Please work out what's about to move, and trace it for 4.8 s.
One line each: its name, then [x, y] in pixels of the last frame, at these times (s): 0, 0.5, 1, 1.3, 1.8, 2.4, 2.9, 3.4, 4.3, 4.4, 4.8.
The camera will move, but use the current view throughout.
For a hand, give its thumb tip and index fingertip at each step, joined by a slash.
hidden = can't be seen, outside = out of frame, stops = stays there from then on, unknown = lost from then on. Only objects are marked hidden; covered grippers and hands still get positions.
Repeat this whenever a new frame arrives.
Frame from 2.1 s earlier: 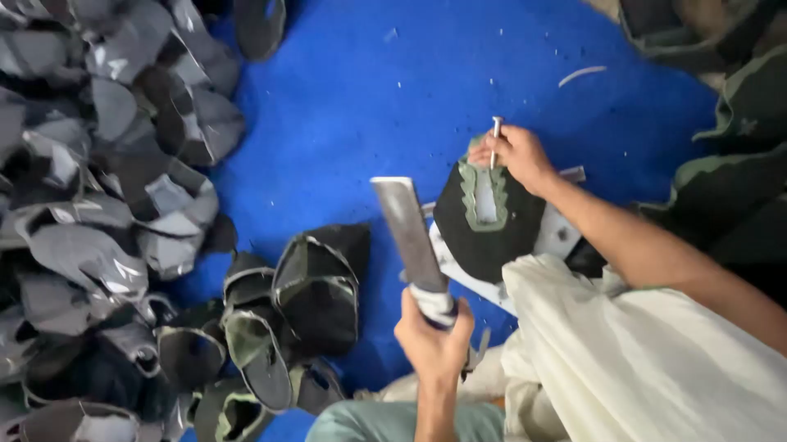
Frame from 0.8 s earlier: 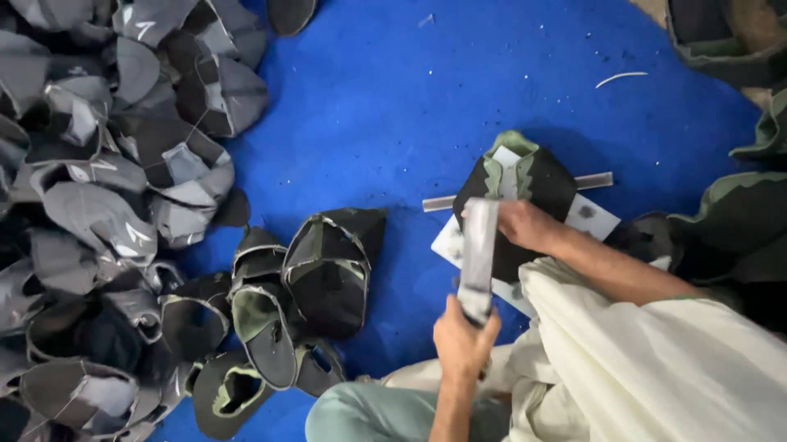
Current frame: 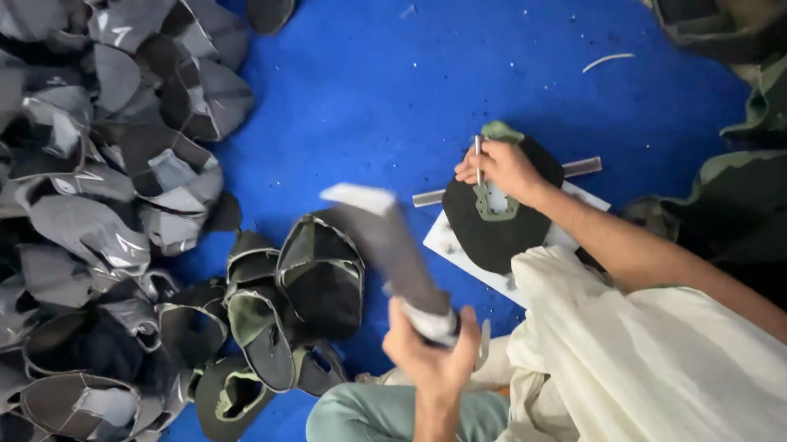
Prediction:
flat metal bar with wrapped handle: [396, 258] [439, 240] [460, 249] [303, 326] [446, 338] [454, 326] stops
small metal hole punch: [478, 160] [481, 133] [485, 139] [477, 135] [597, 84] [564, 103] [655, 59] [612, 136] [550, 248] [544, 259] [525, 215]
black shoe upper with green trim: [498, 206] [498, 206] [498, 206] [498, 206] [498, 206] [310, 173] [243, 267] [186, 347] stops
black shoe upper with green trim: [716, 27] [716, 27] [716, 27] [716, 27] [716, 27] [716, 27] [716, 27] outside [503, 182] [498, 194] [497, 192]
left hand: [469, 307]/[437, 296] [479, 293]/[450, 294] [488, 286]/[464, 282] [464, 283]/[413, 270] [462, 362]/[432, 359] [336, 222]/[311, 224] [459, 284]/[437, 266] [502, 290]/[486, 265] [464, 241]/[483, 224] [476, 255]/[492, 229] [504, 291]/[509, 254]
right hand: [472, 148]/[467, 158] [478, 132]/[473, 143] [471, 144]/[466, 150] [473, 138]/[469, 146] [585, 86]/[583, 92] [561, 117]/[544, 110] [660, 54]/[657, 44] [645, 56]/[648, 42] [552, 209]/[522, 184] [544, 261]/[521, 217] [530, 221]/[521, 212]

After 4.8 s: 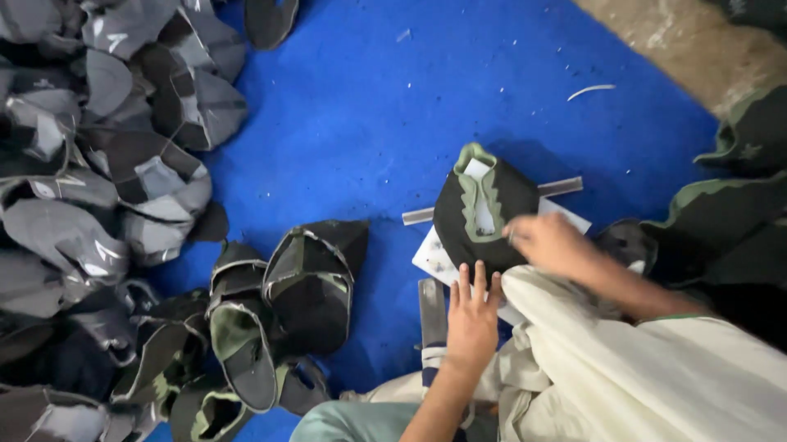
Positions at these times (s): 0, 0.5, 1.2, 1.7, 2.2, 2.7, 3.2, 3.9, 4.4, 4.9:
flat metal bar with wrapped handle: [433, 331] [446, 340] [484, 281] [381, 322] [430, 271] [463, 273] [473, 243] [467, 248] [381, 329] [431, 278]
small metal hole punch: [510, 235] [492, 209] [491, 200] [490, 194] [490, 175] [494, 192] [494, 181] [494, 166] [465, 210] [470, 198]
left hand: [489, 309]/[494, 272] [461, 396]/[422, 354] [492, 333]/[464, 315] [476, 355]/[428, 340] [471, 331]/[448, 313] [489, 324]/[464, 310] [484, 298]/[458, 282] [486, 304]/[462, 292] [463, 368]/[420, 357] [466, 326]/[442, 323]
right hand: [515, 241]/[507, 232] [487, 212]/[482, 213] [495, 227]/[480, 218] [488, 202]/[481, 206] [491, 166]/[483, 172] [484, 196]/[475, 189] [482, 195]/[470, 186] [492, 177]/[484, 162] [460, 217]/[455, 221] [464, 216]/[461, 218]

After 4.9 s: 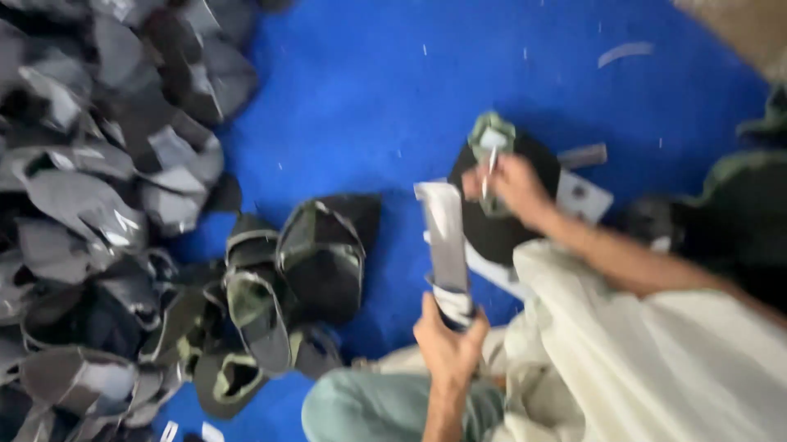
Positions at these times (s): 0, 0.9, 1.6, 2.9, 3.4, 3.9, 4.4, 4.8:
flat metal bar with wrapped handle: [446, 252] [387, 388] [442, 264] [462, 204] [457, 312] stops
small metal hole punch: [491, 172] [485, 166] [480, 176] hidden [586, 130] outside [525, 262] [547, 58]
black shoe upper with green trim: [502, 190] [502, 190] [502, 190] [502, 190] [502, 190] [221, 184] hidden hidden
black shoe upper with green trim: hidden hidden hidden hidden outside outside [452, 210] [485, 87]
left hand: [481, 302]/[456, 298] [465, 313]/[417, 308] [481, 267]/[457, 258] [478, 265]/[446, 251] [456, 249]/[419, 228] [411, 260]/[399, 252] [449, 235]/[440, 223] [452, 125]/[463, 81]
right hand: [483, 190]/[480, 192] [484, 168]/[478, 170] [483, 169]/[474, 167] [482, 156]/[476, 142] [570, 134]/[557, 135] outside [526, 261]/[512, 253] [534, 70]/[514, 38]

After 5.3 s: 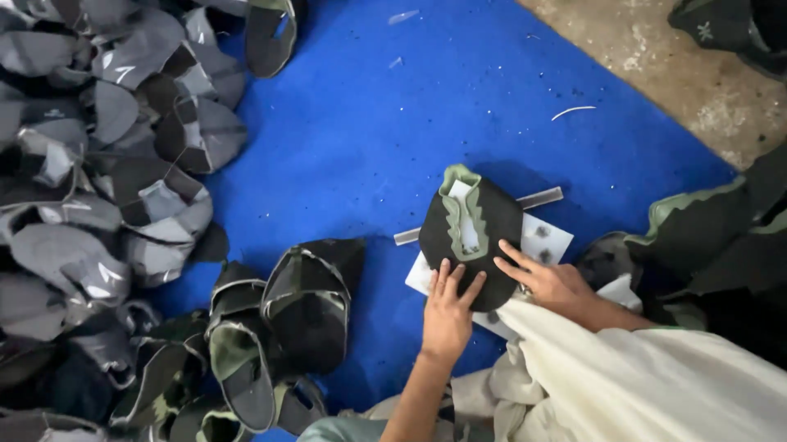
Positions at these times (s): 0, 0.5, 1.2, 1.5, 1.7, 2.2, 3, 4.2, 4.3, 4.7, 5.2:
flat metal bar with wrapped handle: [448, 399] [448, 399] [448, 399] [448, 399] [448, 399] [439, 343] [445, 321] [368, 341] [410, 402] [432, 274] [463, 272]
small metal hole punch: [525, 290] [539, 257] [557, 214] [565, 209] [563, 183] [490, 220] [491, 242] [489, 200] [487, 202] [492, 185] [492, 193]
black shoe upper with green trim: [471, 237] [473, 233] [486, 231] stops
left hand: [462, 306]/[480, 273] [443, 269]/[419, 253] [462, 259]/[424, 224] [465, 255]/[427, 222] [450, 275]/[414, 245] [454, 382]/[419, 353] [491, 334]/[468, 327] [477, 345]/[439, 329] [471, 340]/[436, 327] [477, 325]/[449, 309] [487, 316]/[467, 299]
right hand: [521, 291]/[495, 258] [559, 241]/[544, 220] [566, 219]/[542, 191] [566, 212]/[551, 192] [547, 194]/[538, 185] [485, 228]/[482, 226] [489, 244]/[473, 236] [484, 202]/[478, 204] [486, 209]/[474, 206] [488, 178]/[484, 184] [486, 189]/[480, 193]

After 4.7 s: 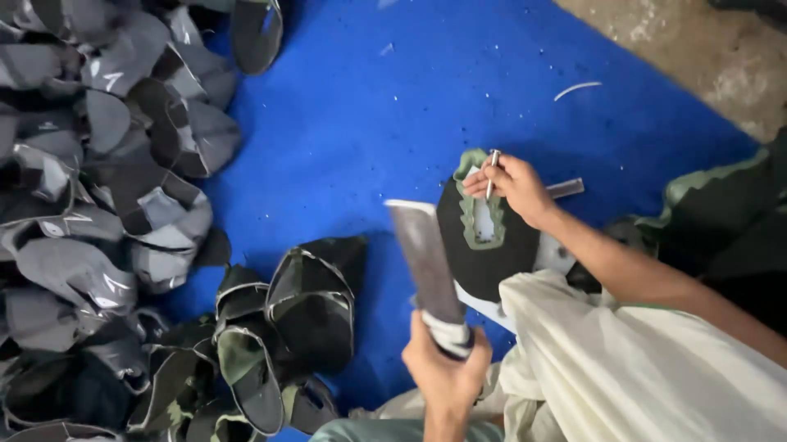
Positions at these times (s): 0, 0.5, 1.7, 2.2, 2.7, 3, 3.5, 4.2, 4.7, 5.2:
flat metal bar with wrapped handle: [428, 276] [463, 269] [399, 318] [449, 287] [415, 358] [411, 291] [441, 278] [425, 268] [447, 238] [445, 350]
small metal hole punch: [492, 173] [493, 181] [459, 212] [471, 220] [465, 225] [472, 188] [470, 191] [473, 149] [521, 150] [564, 152]
left hand: [478, 325]/[449, 309] [491, 311]/[470, 294] [465, 361]/[433, 347] [482, 333]/[458, 323] [462, 326]/[428, 328] [463, 334]/[441, 326] [476, 312]/[454, 305] [467, 322]/[449, 317] [470, 297]/[440, 282] [434, 295]/[398, 280]
right hand: [488, 166]/[484, 173] [486, 177]/[480, 182] [457, 222]/[453, 225] [469, 231]/[460, 229] [466, 220]/[456, 219] [467, 189]/[462, 192] [466, 196]/[459, 200] [471, 143]/[464, 155] [465, 187]/[459, 178] [551, 158]/[541, 153]

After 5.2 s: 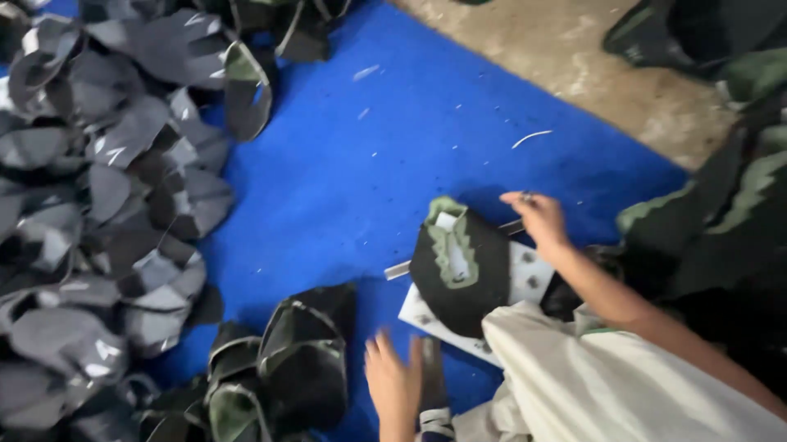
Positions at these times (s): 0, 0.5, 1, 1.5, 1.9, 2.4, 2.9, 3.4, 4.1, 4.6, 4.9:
flat metal bar with wrapped handle: [433, 393] [433, 393] [433, 393] [433, 393] [433, 393] [433, 393] [433, 393] [425, 381] [289, 434] [401, 344] outside
small metal hole punch: [526, 198] [628, 60] hidden hidden hidden [499, 304] [480, 276] [460, 249] [461, 272] [461, 234] [459, 245]
black shoe upper with green trim: [459, 266] [162, 327] outside stops
black shoe upper with green trim: [689, 31] [720, 21] [482, 136] [400, 237] [436, 272] [446, 269] [453, 264] stops
left hand: [418, 342]/[382, 330] [327, 352]/[333, 323] [403, 321]/[377, 293] [393, 244]/[386, 218] [425, 321]/[439, 293] [444, 322]/[460, 296] [479, 362]/[472, 323] [448, 426]/[405, 385] [435, 417]/[350, 379] [452, 393]/[428, 383] [435, 421]/[390, 413]
right hand: [515, 204]/[506, 200] [620, 60]/[640, 29] [492, 211]/[505, 206] [460, 219]/[445, 201] [513, 276]/[476, 262] [500, 319]/[476, 279] [504, 299]/[486, 290] [458, 254]/[455, 256] [459, 276]/[446, 269] [458, 232]/[454, 238] [457, 251]/[451, 254]

